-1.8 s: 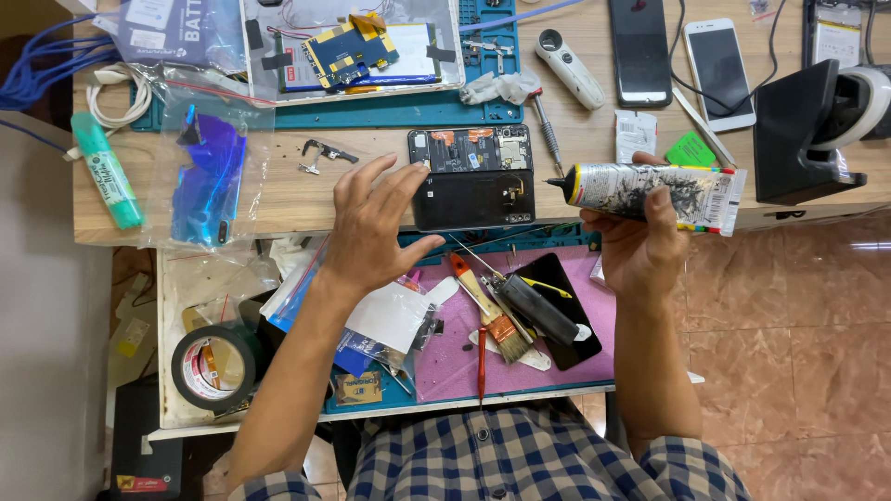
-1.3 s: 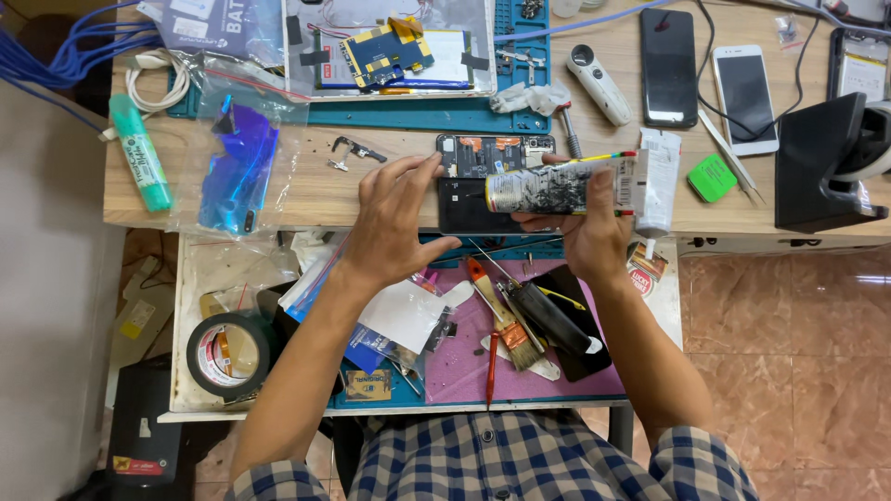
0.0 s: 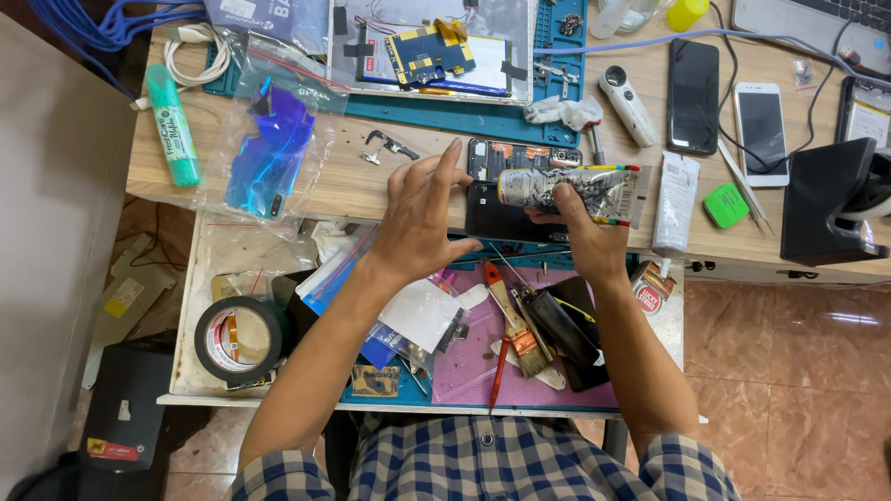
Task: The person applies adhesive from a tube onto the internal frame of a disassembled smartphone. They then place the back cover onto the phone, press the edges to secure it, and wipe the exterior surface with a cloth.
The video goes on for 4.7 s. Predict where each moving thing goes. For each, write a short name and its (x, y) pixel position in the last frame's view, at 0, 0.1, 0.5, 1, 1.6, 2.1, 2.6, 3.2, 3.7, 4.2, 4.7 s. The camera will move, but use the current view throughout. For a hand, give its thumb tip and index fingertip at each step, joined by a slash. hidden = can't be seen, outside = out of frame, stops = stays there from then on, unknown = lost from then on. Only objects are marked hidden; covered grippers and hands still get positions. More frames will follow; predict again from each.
silver adhesive tube with black nozzle: (568, 192) (569, 193) (561, 194) (552, 192) (578, 210) (565, 212) (558, 207) (557, 204) (559, 204) stops
left hand: (472, 241)/(457, 142) (472, 241)/(456, 142) (477, 245)/(459, 141) (480, 243)/(455, 136) (491, 251)/(475, 196) (539, 314)/(529, 236) (553, 318)/(527, 237) stops
right hand: (553, 161)/(536, 201) (554, 160)/(536, 200) (552, 170)/(544, 191) (547, 174)/(542, 179) (564, 202)/(562, 186) (538, 206)/(549, 207) (538, 184)/(541, 215) (540, 185)/(538, 217) (537, 203)/(534, 208) (545, 200)/(541, 221) (546, 196)/(546, 219)

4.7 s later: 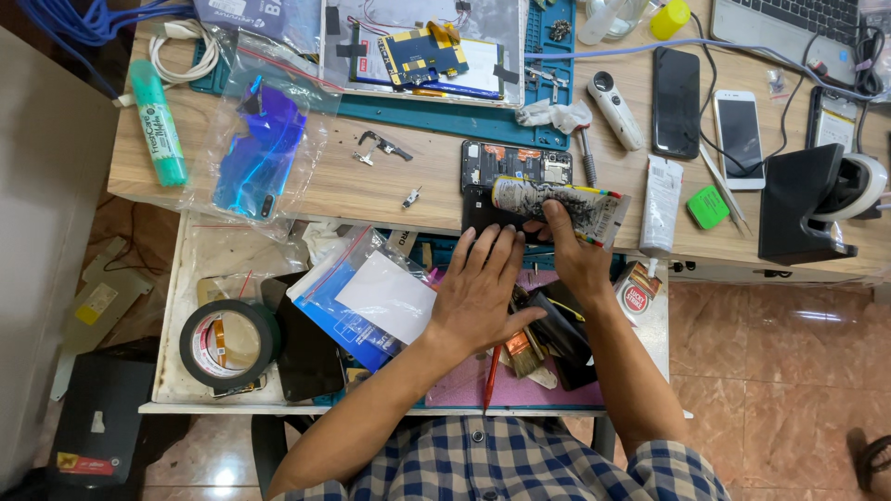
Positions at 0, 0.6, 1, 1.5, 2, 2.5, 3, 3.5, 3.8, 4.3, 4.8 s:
silver adhesive tube with black nozzle: (557, 207) (564, 209) (569, 210) (578, 211) (584, 212) (593, 213) (602, 214) (613, 215) (616, 216) (621, 215) (629, 216)
right hand: (540, 197)/(538, 221) (548, 197)/(542, 230) (548, 198)/(550, 211) (559, 207)/(572, 199) (565, 207)/(574, 207) (575, 207)/(576, 215) (585, 207)/(580, 224) (596, 207)/(585, 235) (606, 203)/(590, 240) (610, 205)/(586, 236) (618, 203)/(598, 238)

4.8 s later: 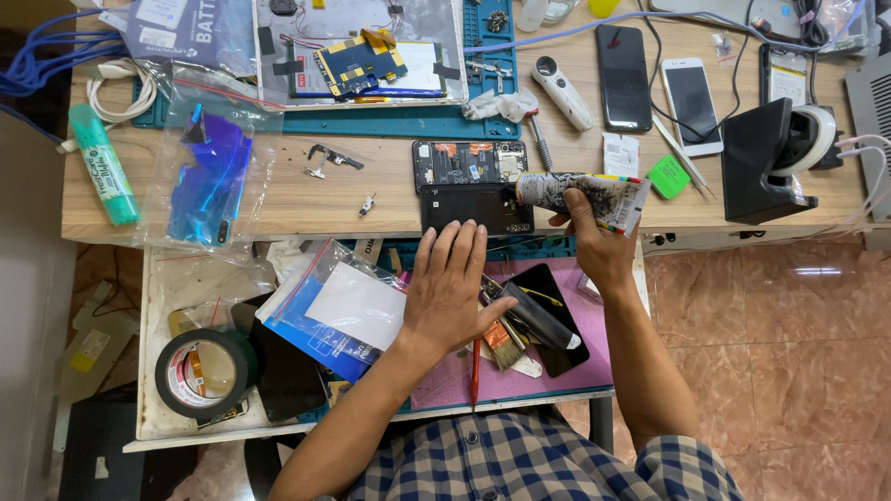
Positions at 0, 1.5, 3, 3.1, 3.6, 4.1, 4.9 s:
silver adhesive tube with black nozzle: (581, 196) (627, 192) (590, 193) (590, 193) (593, 194) (598, 193) (605, 196)
right hand: (567, 186)/(555, 222) (625, 185)/(608, 196) (577, 177)/(561, 202) (576, 179)/(561, 202) (583, 181)/(575, 193) (586, 179)/(570, 202) (593, 180)/(579, 207)

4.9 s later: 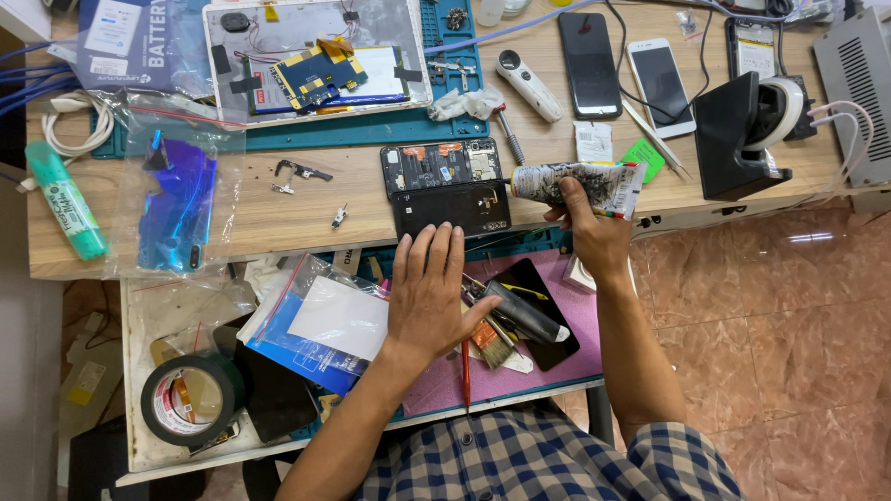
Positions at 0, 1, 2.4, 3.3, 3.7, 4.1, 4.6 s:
silver adhesive tube with black nozzle: (576, 186) (581, 192) (584, 208) (587, 220) (588, 225) (588, 230) (577, 229)
right hand: (563, 172)/(552, 200) (568, 180)/(554, 213) (567, 197)/(560, 226) (572, 213)/(566, 230) (569, 215)/(560, 245) (574, 222)/(563, 248) (564, 220)/(553, 248)

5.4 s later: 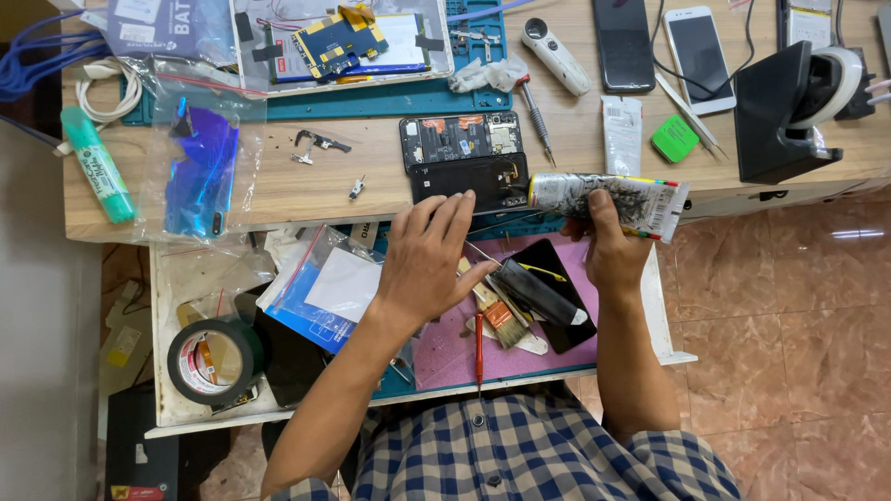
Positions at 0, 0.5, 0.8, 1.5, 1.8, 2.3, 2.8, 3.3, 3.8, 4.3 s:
silver adhesive tube with black nozzle: (604, 200) (601, 205) (568, 210) (542, 212) (545, 212) (549, 212) (555, 213) (563, 212) (570, 213) (577, 212)
left hand: (493, 265)/(472, 194) (490, 259)/(457, 202) stops
right hand: (597, 191)/(584, 208) (589, 197)/(585, 207) (553, 203)/(547, 226) (529, 208)/(524, 232) (529, 207)/(524, 235) (531, 206)/(525, 239) (540, 204)/(528, 237) (548, 207)/(540, 233) (556, 206)/(550, 224) (563, 206)/(556, 228)

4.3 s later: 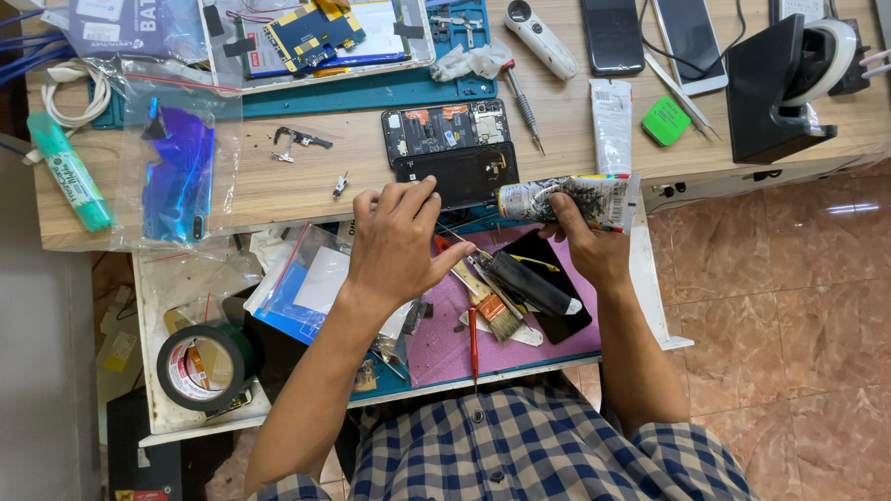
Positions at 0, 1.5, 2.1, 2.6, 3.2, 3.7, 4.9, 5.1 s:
silver adhesive tube with black nozzle: (567, 200) (594, 201) (601, 200) (627, 188) (486, 159) (473, 153) stops
right hand: (552, 195)/(545, 217) (576, 188)/(568, 225) (585, 184)/(574, 219) (619, 175)/(609, 195) (459, 146)/(464, 192) (455, 146)/(455, 185) (447, 150)/(454, 191) (447, 150)/(452, 188)

